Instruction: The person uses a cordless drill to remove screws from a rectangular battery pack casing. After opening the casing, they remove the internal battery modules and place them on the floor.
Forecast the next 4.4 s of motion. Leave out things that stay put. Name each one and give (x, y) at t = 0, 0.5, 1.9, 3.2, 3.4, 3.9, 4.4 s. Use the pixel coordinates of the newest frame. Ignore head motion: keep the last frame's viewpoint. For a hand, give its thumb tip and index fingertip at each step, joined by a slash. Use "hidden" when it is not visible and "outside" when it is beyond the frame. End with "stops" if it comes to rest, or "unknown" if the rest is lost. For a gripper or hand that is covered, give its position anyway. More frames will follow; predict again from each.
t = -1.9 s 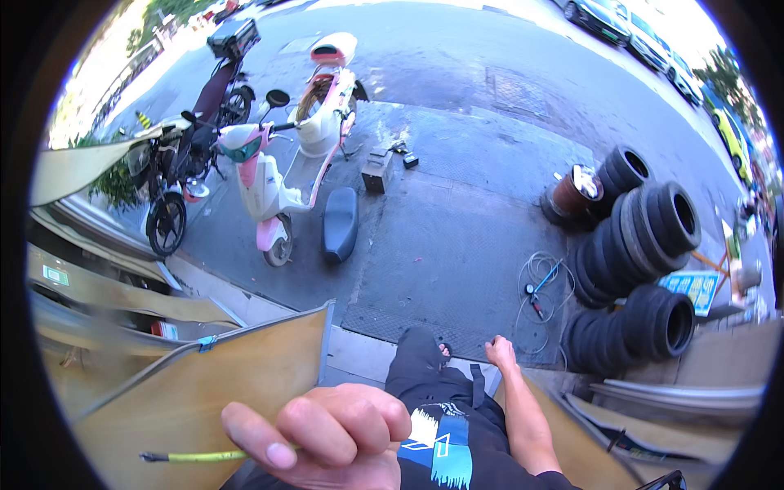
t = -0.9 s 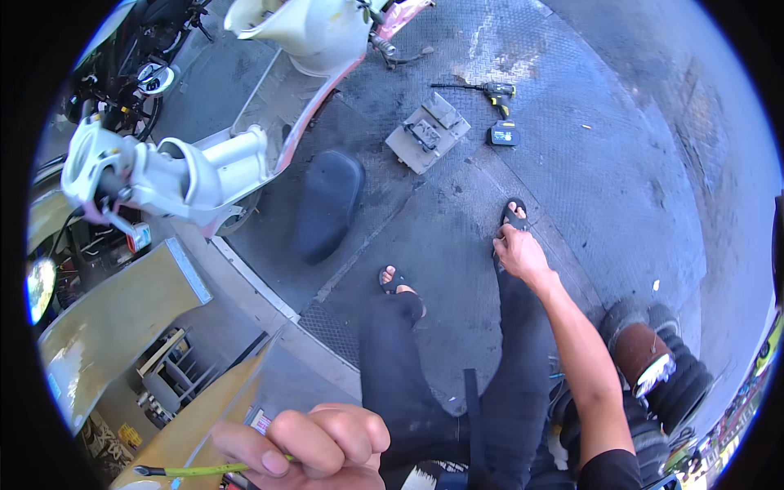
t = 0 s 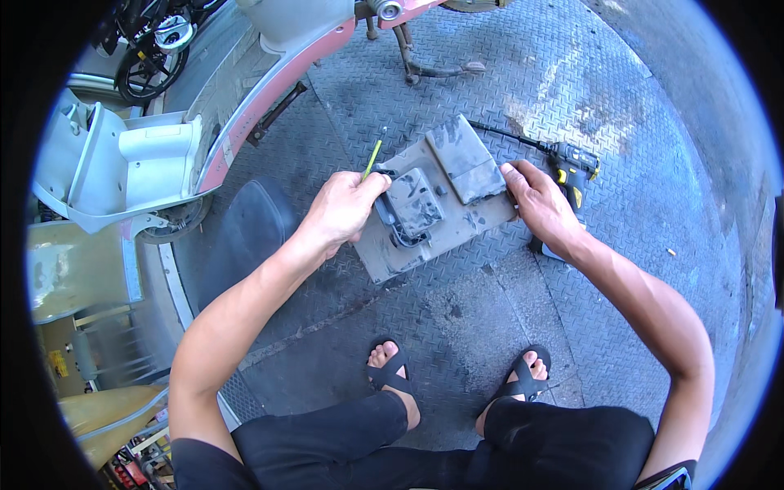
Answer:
gray rectangular battery pack: (431, 200) (433, 207) (469, 298) (478, 284) stops
black and yellow cordless drill: (572, 181) (572, 181) (572, 181) (511, 413) (437, 446) (455, 464) (467, 448)
long yellow screwdriver bit: (371, 162) (363, 181) (478, 373) (382, 330) (395, 338) (436, 359) (451, 352)
left hand: (383, 180)/(371, 210) (391, 195)/(386, 221) (483, 392)/(480, 378) (381, 333)/(376, 319) (390, 355)/(394, 335) (444, 348)/(451, 349) (459, 338)/(464, 340)
right hand: (502, 165)/(501, 174) (521, 219)/(510, 223) (588, 227)/(603, 224) (506, 428)/(514, 409) (465, 440)/(472, 438) (438, 458)/(456, 447) (449, 444)/(469, 430)

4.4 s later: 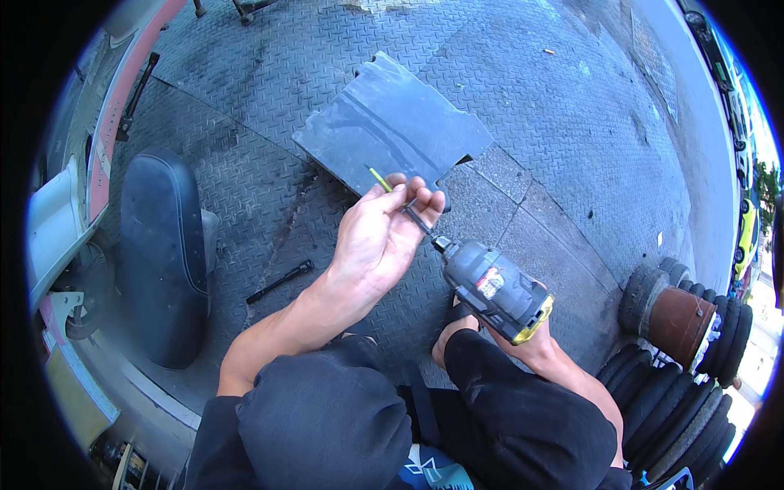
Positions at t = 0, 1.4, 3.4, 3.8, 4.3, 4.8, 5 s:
black and yellow cordless drill: (495, 290) (549, 241) (531, 168) (535, 170) (528, 163) (524, 169) (524, 169)
long yellow screwdriver bit: (399, 201) (468, 205) (433, 179) (431, 179) (441, 181) stops
left hand: (398, 182)/(404, 177) (470, 189)/(492, 201) (419, 195)/(422, 192) (421, 193)/(426, 194) stops
right hand: (472, 314)/(479, 282) (539, 276)/(544, 255) (536, 203)/(533, 165) (536, 204)/(534, 172) stops

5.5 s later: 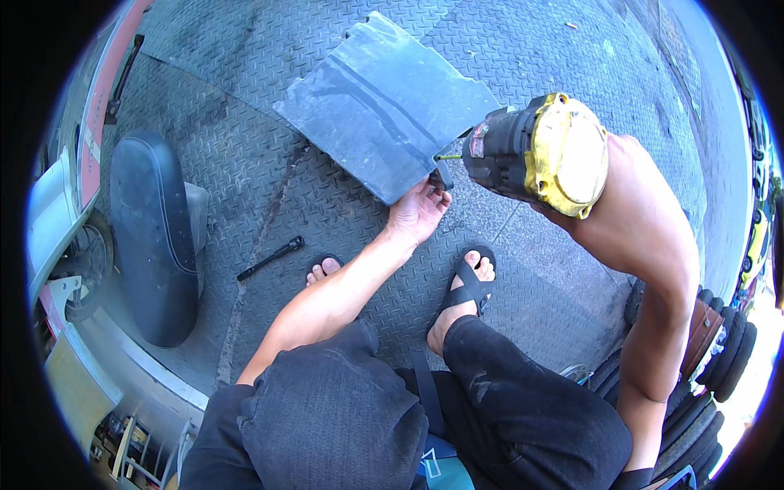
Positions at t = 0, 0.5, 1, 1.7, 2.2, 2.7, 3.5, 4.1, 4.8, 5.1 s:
black and yellow cordless drill: (535, 156) (551, 170) (583, 180) (615, 253) (570, 261) (582, 262) stops
long yellow screwdriver bit: (451, 158) (450, 157) (474, 118) (506, 65) (506, 65) (506, 65) (506, 65) (506, 65) (511, 96) (446, 196)
black plastic carry handle: (443, 175) (440, 174) (415, 174) (377, 174) (356, 198) (396, 189) stops
thin metal hinge rod: hidden hidden hidden hidden hidden hidden hidden hidden (421, 178) (466, 151)
left hand: (426, 170)/(431, 172) (424, 168)/(431, 172) (418, 167)/(432, 163) (389, 176)/(399, 177) (362, 194)/(381, 201) (378, 212)/(375, 198) (382, 186)/(403, 173) (385, 187)/(386, 187) (374, 181)/(366, 182) (375, 134)/(352, 146)
right hand: (549, 199)/(552, 162) (549, 208)/(554, 176) (560, 206)/(564, 189) (572, 240)/(569, 245) (551, 253)/(563, 261) (414, 190)/(413, 171) (391, 180)/(383, 174) (409, 189)/(409, 190) (500, 106)/(502, 114) (420, 204)/(429, 191)

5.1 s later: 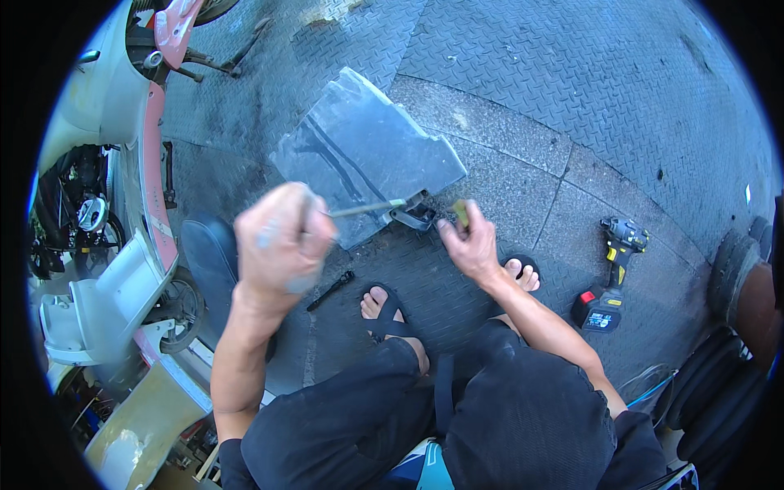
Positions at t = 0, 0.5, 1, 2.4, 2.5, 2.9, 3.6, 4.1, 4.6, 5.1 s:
black and yellow cordless drill: (616, 263) (616, 263) (616, 263) (615, 264) (617, 265) (593, 293) (556, 312) (506, 297) (487, 283) (465, 284)
long yellow screwdriver bit: (462, 214) (445, 273) (461, 252) (416, 264) (410, 263) (410, 196) (441, 237) (457, 225) (446, 216) (444, 215)
black plastic carry handle: (415, 219) (446, 248) (485, 227) stops
thin metal hinge rod: (365, 208) (391, 250) (440, 227) (447, 252) stops
left hand: (320, 203)/(306, 219) (357, 246)/(347, 265) (428, 252)/(421, 254) (417, 257)/(432, 250) (415, 253)/(430, 248) (397, 169)/(415, 185) (432, 209)/(449, 223) (457, 209)/(470, 219) (449, 201)/(463, 211) (443, 195)/(462, 206)
right hand: (443, 226)/(453, 210) (441, 258)/(454, 255) (480, 253)/(482, 229) (602, 277)/(625, 273) (604, 273)/(617, 265) (569, 277)/(571, 272) (531, 315)/(530, 284) (514, 299)/(518, 280) (504, 288)/(511, 274) (501, 279)/(517, 256)

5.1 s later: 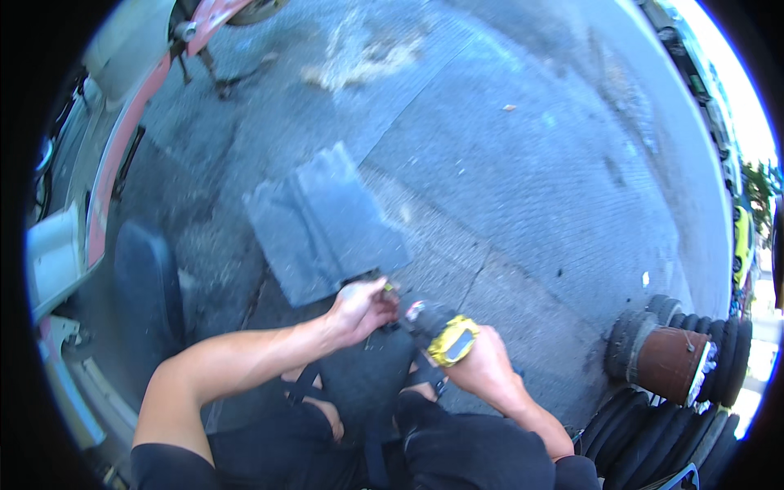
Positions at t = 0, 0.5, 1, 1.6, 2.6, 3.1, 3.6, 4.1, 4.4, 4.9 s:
black and yellow cordless drill: (442, 332) (424, 291) (431, 290) (435, 286) (455, 348) (376, 354) (366, 348) (373, 341) (346, 316) (333, 305)
long yellow screwdriver bit: (391, 290) (382, 284) (372, 276) (372, 276) (380, 307) (321, 312) (318, 309) (318, 306) (293, 304) (304, 298)
left hand: (381, 275)/(395, 287) (380, 282)/(391, 293) (381, 290)/(392, 286) (373, 278)/(382, 276) (365, 292)/(369, 296) (314, 301)/(320, 299) (314, 300)/(312, 304) (313, 300)/(314, 302) (317, 302)/(317, 303) (317, 300)/(308, 289)
right hand: (432, 348)/(443, 330) (431, 315)/(445, 307) (417, 316)/(430, 296) (417, 314)/(431, 292) (461, 369)/(465, 349) (389, 365)/(378, 330) (373, 368)/(368, 330) (377, 363)/(372, 327) (341, 351)/(337, 324) (337, 333)/(337, 312)

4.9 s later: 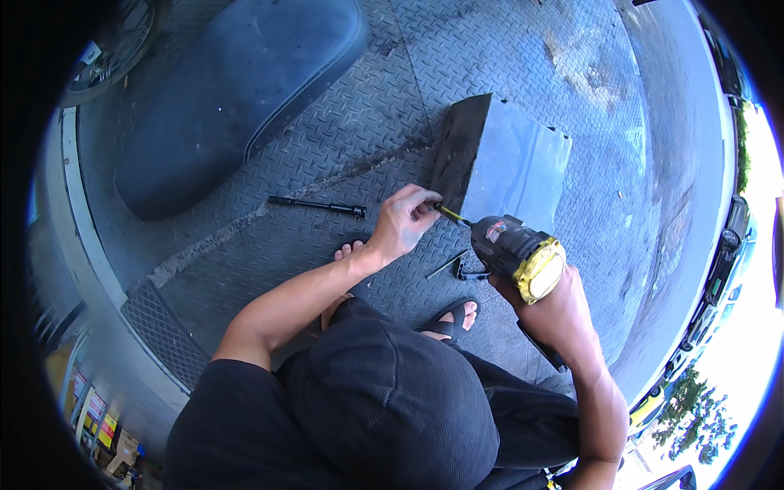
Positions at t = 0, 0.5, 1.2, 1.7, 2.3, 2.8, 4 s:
black and yellow cordless drill: (518, 258) (523, 256) (567, 250) (576, 264) (576, 271) (568, 289) (548, 249)
long yellow screwdriver bit: (452, 214) (447, 195) (461, 167) (477, 210) (468, 212) (455, 253) (473, 181)
left hand: (436, 215)/(434, 200) (431, 186)/(433, 184) (442, 186)/(434, 195) (444, 210)/(440, 206) (431, 211)/(427, 209) (419, 245)/(410, 261) (449, 175)/(453, 153)
right hand: (507, 283)/(513, 265) (508, 278)/(516, 263) (529, 261)/(538, 255) (542, 274)/(543, 271) (539, 284)/(546, 285) (541, 321)/(548, 294) (520, 269)/(518, 247)

